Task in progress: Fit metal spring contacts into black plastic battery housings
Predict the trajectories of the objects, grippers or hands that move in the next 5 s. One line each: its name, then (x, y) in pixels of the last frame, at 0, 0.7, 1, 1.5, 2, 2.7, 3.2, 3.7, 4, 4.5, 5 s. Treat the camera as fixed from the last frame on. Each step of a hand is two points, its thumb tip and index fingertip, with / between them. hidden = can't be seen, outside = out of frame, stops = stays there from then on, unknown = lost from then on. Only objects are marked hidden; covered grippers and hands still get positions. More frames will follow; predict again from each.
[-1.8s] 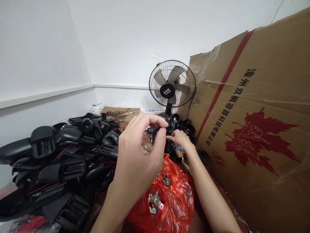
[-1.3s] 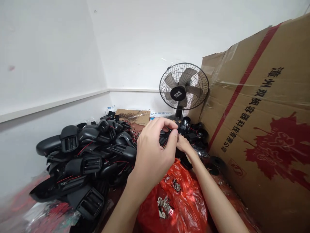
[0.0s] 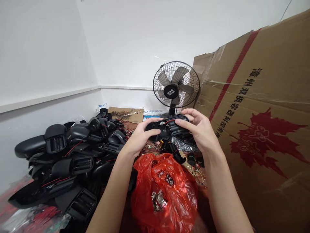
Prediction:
black plastic battery housing: (166, 127) (161, 141) (151, 135) (143, 130) (144, 127) (138, 126) (144, 128) (157, 132) (160, 134) stops
left hand: (163, 130)/(164, 120) (159, 145)/(163, 134) (157, 145)/(160, 133) (152, 135)/(144, 134) (151, 134)/(145, 131) (147, 130)/(143, 124) (157, 129)/(153, 117) (168, 132)/(164, 118) (172, 134)/(169, 119) stops
right hand: (177, 121)/(181, 114) (170, 136)/(168, 139) (164, 129)/(159, 118) (156, 190)/(153, 194) (158, 198)/(157, 201) (159, 206)/(154, 204) (165, 121)/(162, 117) (167, 117)/(164, 117) (167, 118)/(164, 117) (167, 118)/(166, 120) (167, 118)/(164, 120)

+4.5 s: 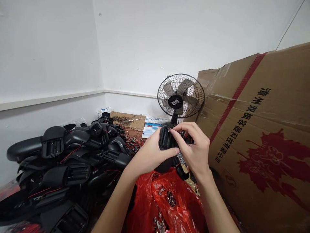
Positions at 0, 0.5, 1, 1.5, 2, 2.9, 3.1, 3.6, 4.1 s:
black plastic battery housing: (166, 146) (166, 147) (164, 147) (165, 151) (166, 151) (165, 149) (166, 150) (163, 151) (163, 153)
left hand: (180, 149)/(176, 133) (179, 149)/(176, 133) (178, 151)/(176, 135) (171, 137)/(176, 134) (172, 130)/(175, 136) (171, 130)/(171, 141) (172, 130)/(172, 142) (179, 143)/(176, 144) (178, 144)/(176, 148)
right hand: (175, 130)/(174, 133) (175, 131)/(172, 133) (175, 131)/(172, 133) (174, 131)/(171, 132) (174, 133)/(171, 133) (173, 130)/(165, 130) (174, 130)/(167, 129) (171, 134)/(165, 133) (168, 135)/(163, 134)

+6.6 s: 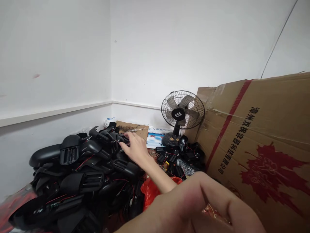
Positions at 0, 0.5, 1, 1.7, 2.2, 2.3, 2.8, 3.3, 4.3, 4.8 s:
black plastic battery housing: (112, 138) (101, 136) stops
black plastic battery housing: hidden hidden hidden hidden (180, 180) (180, 180) (182, 172) (177, 154) (180, 146) (196, 165)
right hand: (121, 143)/(124, 137) (184, 165)/(186, 163) (173, 189)/(170, 188) (172, 216)/(168, 208) (159, 227)/(158, 214) (160, 227)/(157, 220) (166, 218)/(162, 219) (170, 196)/(171, 201) unknown

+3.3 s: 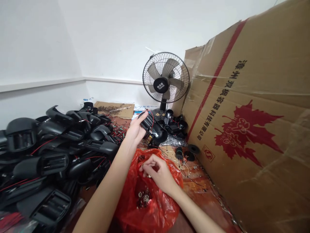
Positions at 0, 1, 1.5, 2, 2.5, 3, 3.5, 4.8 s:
black plastic battery housing: (151, 126) (149, 116) (165, 134) (156, 119) (151, 126) (147, 125) (151, 130) (150, 127)
small metal spring contact: (143, 170) hidden hidden hidden hidden (163, 112) (157, 113) (155, 110)
left hand: (151, 112)/(149, 112) (166, 135)/(185, 127) (164, 143)/(167, 117) (163, 129)/(156, 122) (162, 135)/(162, 125) (160, 125)/(157, 121) (166, 133)/(163, 122) (157, 122)/(157, 120)

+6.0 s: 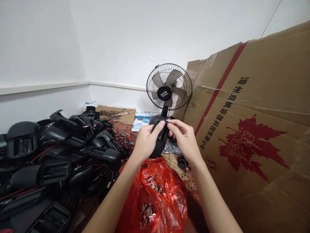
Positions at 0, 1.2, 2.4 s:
left hand: (166, 122)/(166, 135) (174, 142)/(171, 130) (171, 145)/(169, 138)
right hand: (167, 124)/(164, 124) (166, 129)/(161, 126) (166, 130)/(160, 127)

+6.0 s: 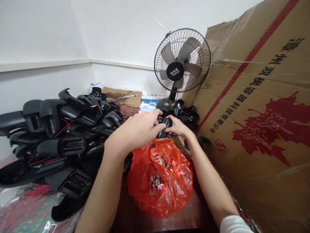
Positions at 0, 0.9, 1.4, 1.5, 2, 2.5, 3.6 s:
black plastic battery housing: (164, 126) (166, 119) (163, 119) (163, 121) (164, 120) (164, 115) (170, 115)
left hand: (164, 125)/(162, 123) (167, 122)/(172, 109) (161, 120)/(172, 108) (161, 121)/(172, 110) (160, 121)/(169, 108) (159, 118)/(175, 104) (162, 119)/(181, 111)
right hand: (166, 131)/(165, 120) (166, 119)/(167, 98) (166, 116)/(166, 102) (168, 115)/(167, 103) (166, 118)/(168, 105) (165, 120)/(172, 103) (168, 123)/(183, 102)

